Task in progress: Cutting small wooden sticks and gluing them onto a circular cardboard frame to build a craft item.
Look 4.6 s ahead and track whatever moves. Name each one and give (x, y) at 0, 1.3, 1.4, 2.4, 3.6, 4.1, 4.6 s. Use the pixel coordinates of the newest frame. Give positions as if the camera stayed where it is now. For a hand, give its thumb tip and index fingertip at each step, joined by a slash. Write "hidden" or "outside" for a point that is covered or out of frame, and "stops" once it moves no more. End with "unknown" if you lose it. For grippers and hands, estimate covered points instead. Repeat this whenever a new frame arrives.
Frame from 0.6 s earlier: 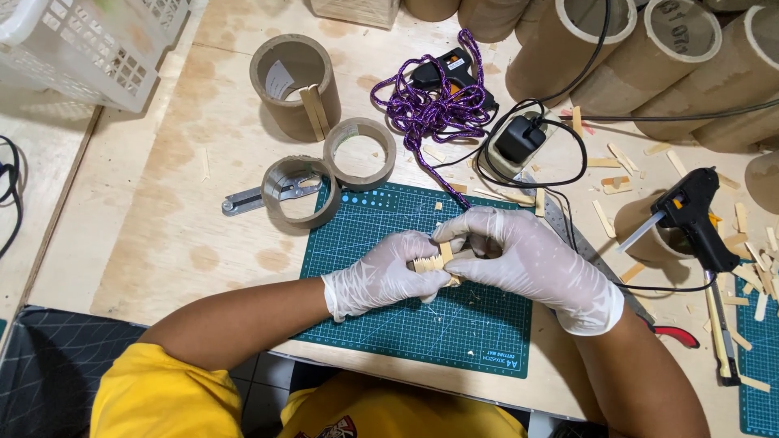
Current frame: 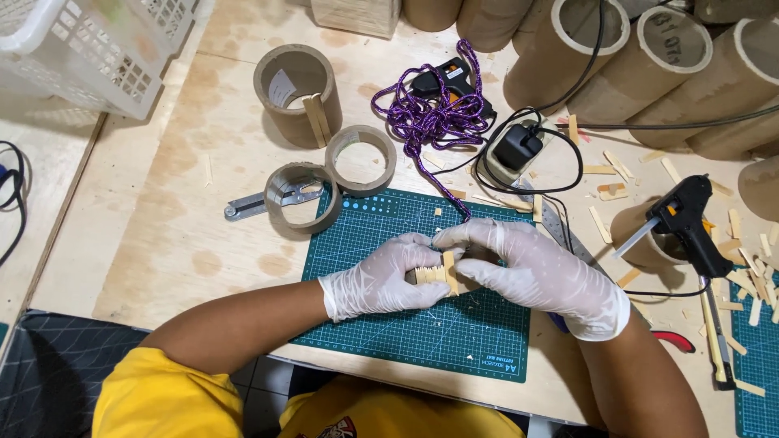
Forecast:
cardboard ring with glued wooden sticks: (443, 270) (456, 239) (455, 237) (446, 242) (436, 231) stops
blue-handled cutters: (556, 321) (556, 321) (556, 321) (556, 321) (536, 274) (538, 279) (493, 289)
left hand: (449, 294)/(448, 272) (438, 247)/(462, 231) (438, 248)/(462, 230) (452, 258)/(466, 229) (438, 254)/(446, 223) (442, 263)/(449, 234) (440, 264)/(447, 232)
right hand: (457, 265)/(436, 242) (470, 284)/(500, 227) (467, 286)/(497, 230) (463, 288)/(489, 228) (540, 316)/(553, 287) (546, 311)/(547, 270) (495, 306)/(484, 260)

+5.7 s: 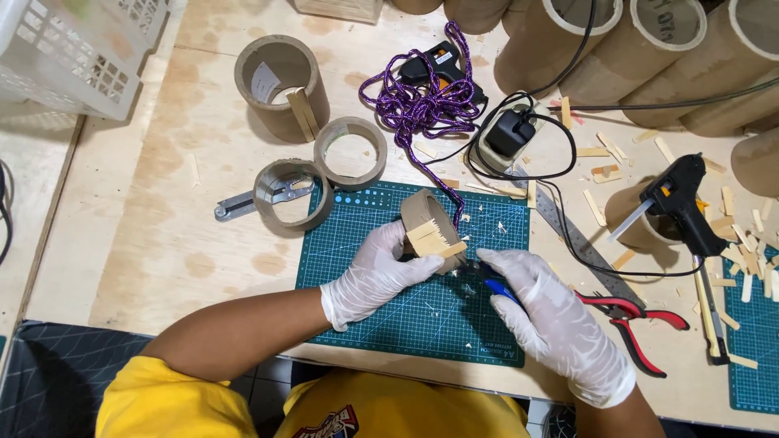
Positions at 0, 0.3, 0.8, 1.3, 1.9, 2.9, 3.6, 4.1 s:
left hand: (440, 259)/(446, 232) (447, 266)/(450, 234) (448, 270)/(454, 240) (444, 265)/(452, 241) (445, 263)/(448, 242) (448, 266)/(450, 247) (451, 269)/(456, 245) (456, 268)/(455, 244)
right hand: (497, 300)/(483, 253) (490, 300)/(476, 253) (493, 301)/(472, 260) (490, 300)/(470, 262) (480, 299)/(472, 264) (480, 296)/(470, 268) (475, 294)/(469, 273) (471, 290)/(480, 281)

